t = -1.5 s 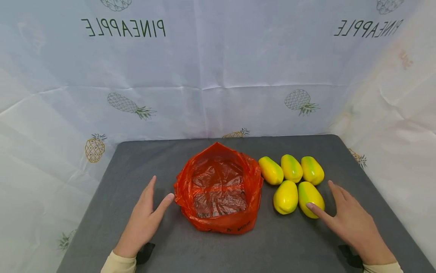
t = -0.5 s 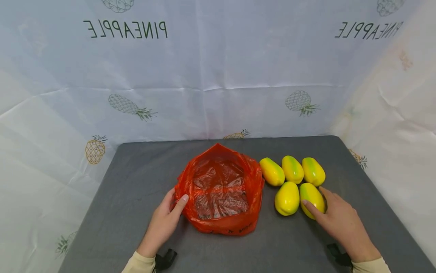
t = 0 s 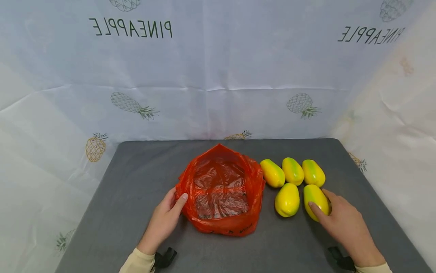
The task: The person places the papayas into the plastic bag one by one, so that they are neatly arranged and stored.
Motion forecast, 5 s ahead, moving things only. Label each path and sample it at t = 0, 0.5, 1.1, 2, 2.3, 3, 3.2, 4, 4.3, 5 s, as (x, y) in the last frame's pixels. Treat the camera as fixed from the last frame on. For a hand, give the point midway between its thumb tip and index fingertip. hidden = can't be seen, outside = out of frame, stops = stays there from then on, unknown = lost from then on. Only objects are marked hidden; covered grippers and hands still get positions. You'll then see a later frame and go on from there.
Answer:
yellow papaya: (316, 202) (299, 180) (239, 165) (210, 171) stops
right hand: (319, 198) (302, 177) (240, 161) (209, 169) (206, 170) (206, 171) (206, 171) (216, 170) (255, 160) (312, 158)

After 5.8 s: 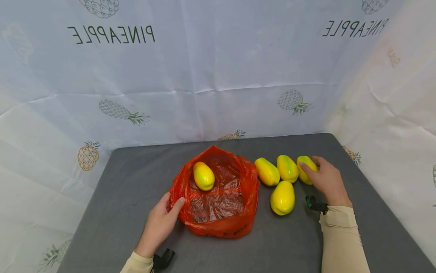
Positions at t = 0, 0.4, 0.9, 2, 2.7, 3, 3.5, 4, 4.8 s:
yellow papaya: (307, 169) (307, 169) (307, 169) (308, 169) (309, 169) (310, 169) (314, 168) (311, 161) (251, 152)
right hand: (310, 161) (311, 163) (312, 164) (312, 164) (314, 163) (315, 163) (318, 162) (316, 155) (251, 146)

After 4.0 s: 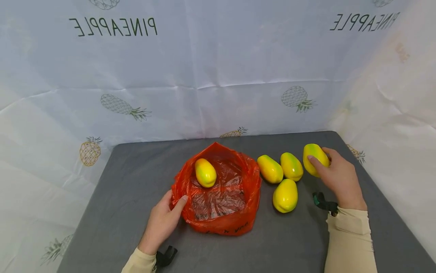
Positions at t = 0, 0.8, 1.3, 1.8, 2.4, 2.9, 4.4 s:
yellow papaya: (315, 159) (254, 150) (229, 160) (225, 164) (223, 166) (223, 166) (227, 169)
right hand: (320, 154) (254, 143) (228, 155) (223, 161) (222, 163) (222, 163) (229, 162)

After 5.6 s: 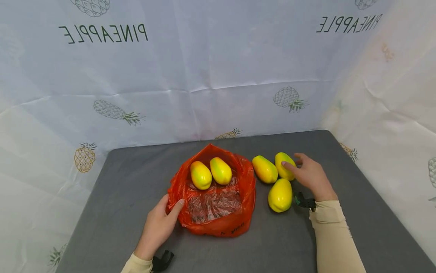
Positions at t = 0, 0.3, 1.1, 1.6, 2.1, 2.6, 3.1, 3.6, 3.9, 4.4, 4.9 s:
yellow papaya: (285, 166) (285, 166) (285, 166) (286, 166) (290, 165) (291, 163) (293, 160) (282, 159) (260, 157) (218, 175) (198, 189)

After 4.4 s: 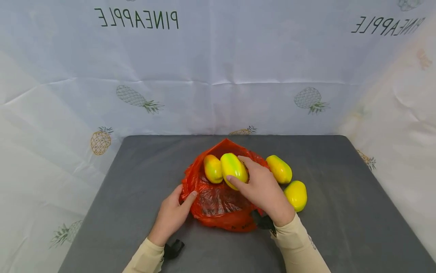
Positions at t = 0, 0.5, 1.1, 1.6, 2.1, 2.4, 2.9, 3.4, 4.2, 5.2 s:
yellow papaya: (234, 171) (212, 183) (206, 191) (206, 194) (206, 195) (209, 197) stops
yellow papaya: (296, 196) (296, 196) (296, 196) (296, 196) (296, 196) (296, 196) (296, 196) (296, 196) (294, 197) (292, 175)
right hand: (233, 168) (211, 183) (204, 194) (204, 198) (204, 199) (209, 193) (262, 178) (298, 185) (295, 191) (291, 169)

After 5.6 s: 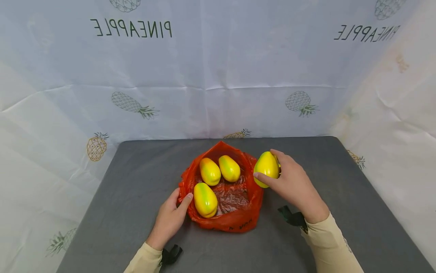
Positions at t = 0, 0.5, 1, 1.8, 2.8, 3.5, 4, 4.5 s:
yellow papaya: (266, 169) (238, 178) (229, 189) (224, 194) (224, 198) (229, 199) stops
right hand: (265, 164) (234, 173) (225, 185) (219, 194) (218, 202) (227, 189) (267, 158) (273, 161)

